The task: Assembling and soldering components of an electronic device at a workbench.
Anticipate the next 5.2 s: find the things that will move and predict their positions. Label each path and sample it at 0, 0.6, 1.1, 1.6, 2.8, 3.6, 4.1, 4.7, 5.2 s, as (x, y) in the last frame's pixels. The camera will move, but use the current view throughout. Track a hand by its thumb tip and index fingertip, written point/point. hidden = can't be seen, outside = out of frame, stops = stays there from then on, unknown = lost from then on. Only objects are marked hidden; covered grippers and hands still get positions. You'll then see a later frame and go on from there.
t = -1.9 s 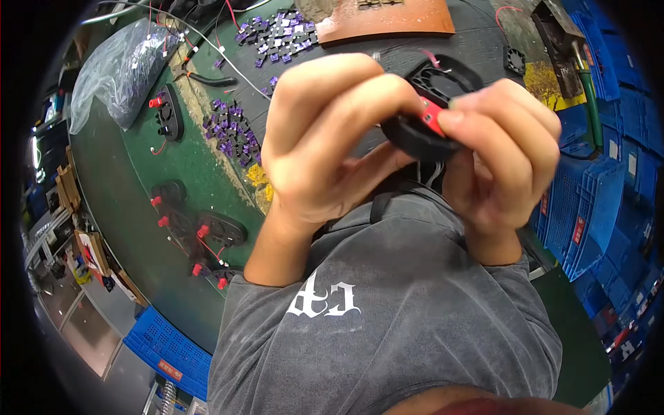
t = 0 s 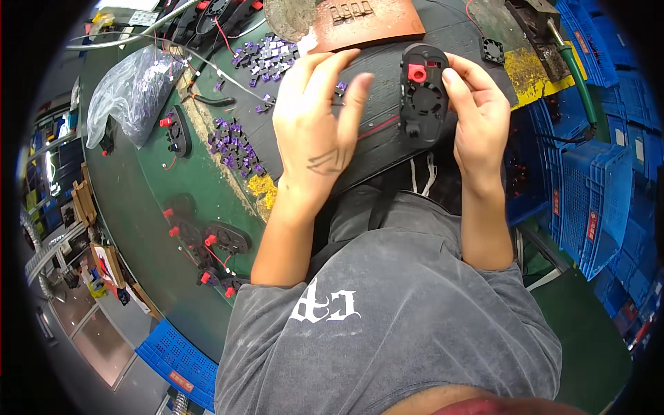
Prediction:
black oval fan housing with red circuit board: (424, 95) (396, 93) (324, 150) (355, 127) (134, 221) (371, 118) (410, 118) (419, 133) (416, 132)
cutting pliers with black and orange handles: (197, 95) (197, 95) (197, 95) (197, 95) (175, 43) (503, 50) (508, 151) (476, 160) (462, 158)
left hand: (369, 80)/(353, 56) (414, 154)/(378, 51) (240, 135)/(350, 77) (360, 148)/(356, 118) (88, 219)/(98, 180) (291, 44)/(394, 52) (380, 49)/(438, 72) (409, 67)/(452, 96) (398, 69)/(443, 99)
right hand: (449, 74)/(440, 57) (402, 122)/(407, 90) (389, 163)/(400, 104) (444, 63)/(435, 47) (177, 37)/(215, 25) (544, 109)/(504, 135) (513, 183)/(526, 121) (493, 194)/(480, 141) (482, 190)/(471, 141)

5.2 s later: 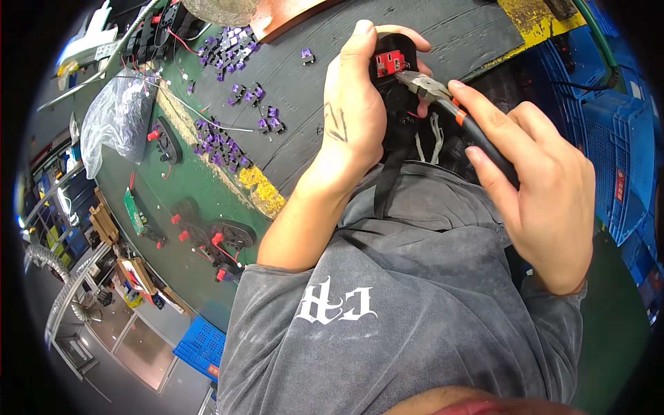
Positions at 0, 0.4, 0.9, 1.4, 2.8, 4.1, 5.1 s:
black oval fan housing with red circuit board: (397, 91) (393, 92) (394, 96) (390, 96) (210, 86) (337, 60) (395, 88)
cutting pliers with black and orange handles: (458, 114) (459, 114) (465, 118) (455, 116) outside (392, 9) (392, 9)
small purple connector: (307, 56) (307, 56) (307, 56) (307, 56) (307, 56) (355, 40) (400, 68)
left hand: (357, 22)/(426, 46) (350, 23)/(423, 42) (356, 23)/(428, 48) (348, 29)/(418, 47) (152, 77)/(178, 52) (369, 72)/(336, 24) (353, 78)/(368, 54)
right hand: (491, 153)/(466, 92) (494, 154)/(466, 89) (498, 159)/(474, 96) (491, 153)/(468, 91) (337, 45)/(322, 27) (393, 35)/(387, 15) (412, 66)/(400, 33)

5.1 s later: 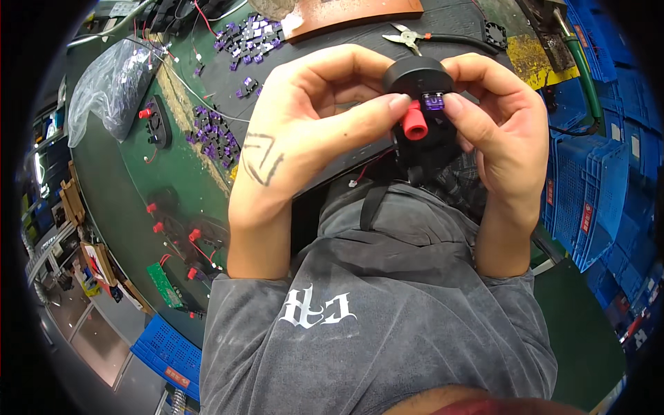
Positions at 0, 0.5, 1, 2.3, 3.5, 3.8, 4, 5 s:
black oval fan housing with red circuit board: (423, 116) (405, 128) (398, 121) (411, 122) (433, 106) (459, 93) (459, 98) (447, 157)
small purple connector: (434, 102) (413, 114) (405, 104) (424, 96) hidden hidden hidden (466, 129)
left hand: (398, 101)/(405, 81) (395, 113)/(389, 97) (388, 106)/(382, 90) (388, 84)/(398, 73) (389, 141)/(407, 88) (424, 148)/(429, 123) (426, 147)/(435, 133) (431, 98)/(447, 108)
right hand: (442, 102)/(434, 69) (425, 114)/(416, 82) (415, 101)/(406, 77) (425, 90)/(418, 74) (437, 140)/(467, 79) (462, 151)/(518, 133) (457, 157)/(521, 143) (470, 128)/(491, 115)

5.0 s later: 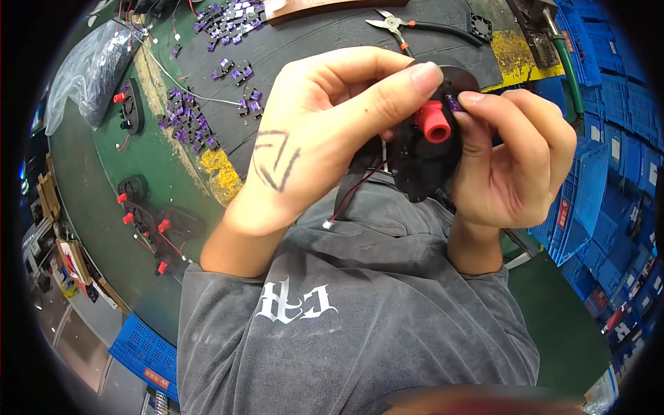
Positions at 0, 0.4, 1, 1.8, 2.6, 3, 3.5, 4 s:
black oval fan housing with red circuit board: (431, 135) (411, 136) (364, 169) (270, 134) (351, 136) (347, 132) (356, 136) (359, 141)
small purple connector: (453, 103) (440, 99) (360, 34) hidden (284, 75) stops
small purple connector: hidden hidden hidden hidden (387, 99) (362, 103) (372, 108) (367, 109)
left hand: (417, 73)/(431, 87) (409, 63)/(428, 85) (393, 116)/(384, 143) (217, 75)/(265, 72) (327, 94)/(363, 98) (330, 87)/(356, 105) (336, 97)/(360, 108) (334, 95)/(360, 106)
right hand: (455, 107)/(477, 93) (449, 101)/(466, 89) (374, 33)/(374, 22) (299, 60)/(294, 49) (392, 102)/(393, 87) (380, 102)/(376, 93) (385, 109)/(383, 97) (387, 115)/(392, 89)

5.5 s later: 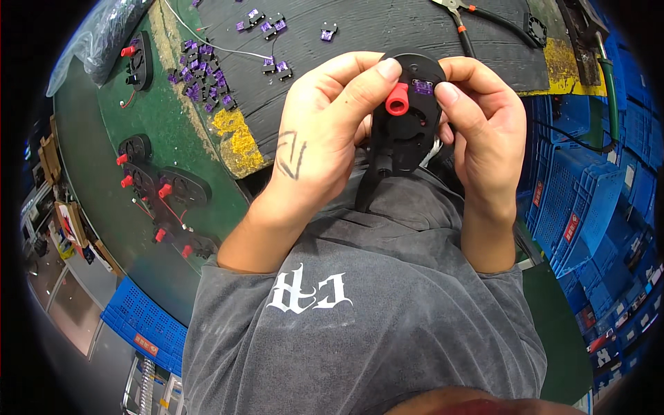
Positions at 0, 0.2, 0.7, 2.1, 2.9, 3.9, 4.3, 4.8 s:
black oval fan housing with red circuit board: (406, 116) (407, 113) (407, 112) (402, 113) (401, 112) (460, 101) (449, 84) (435, 71)
left hand: (392, 60)/(413, 68) (394, 66)/(406, 63) (396, 67)/(409, 65) (394, 65)/(402, 66) (393, 67)/(400, 65) (427, 145)/(442, 136) (401, 124)/(429, 83) (369, 59)/(394, 29)
right hand: (437, 86)/(430, 72) (438, 91)/(434, 73) (431, 88)/(431, 75) (424, 83)/(427, 78) (420, 84)/(426, 78) (504, 142)/(516, 137) (465, 116)/(495, 100) (467, 139)/(446, 23)

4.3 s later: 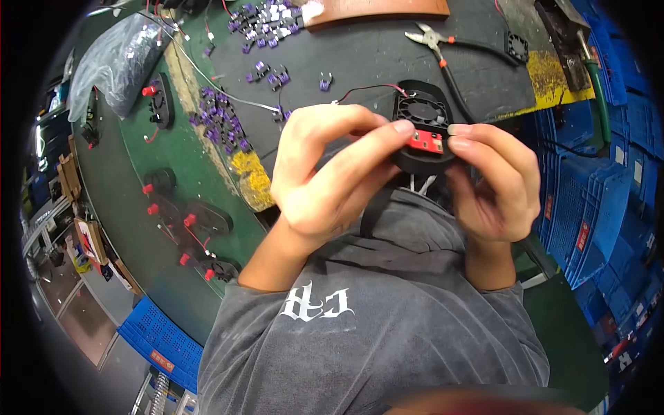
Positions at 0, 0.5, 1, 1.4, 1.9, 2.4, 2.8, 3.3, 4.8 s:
black oval fan housing with red circuit board: (422, 127) (411, 117) (396, 67) (379, 24) (387, 30) (407, 32) (411, 29) (417, 19) (354, 58)
cutting pliers with black and orange handles: (447, 48) (447, 48) (447, 48) (447, 48) (460, 59) (483, 63) (538, 95) stops
thin silver solder wire: (230, 96) (230, 96) (230, 96) (230, 96) (230, 96) (230, 96) (230, 96) (203, 61) (306, 70)
left hand: (387, 164)/(400, 132) (355, 114)/(370, 87) (394, 69)/(391, 69) (373, 25)/(374, 13) (375, 15)/(371, 7) (393, 13)/(377, 1) (388, 10)/outside (269, 106)/(283, 76) (284, 111)/(282, 86)
right hand: (441, 151)/(460, 136) (441, 172)/(418, 69) (381, 102)/(430, 39) (445, 66)/(462, 31) (461, 91)/(494, 58) (474, 88)/(512, 68) (445, 51)/(450, 40) (450, 44)/(452, 31) (620, 130)/(613, 102)

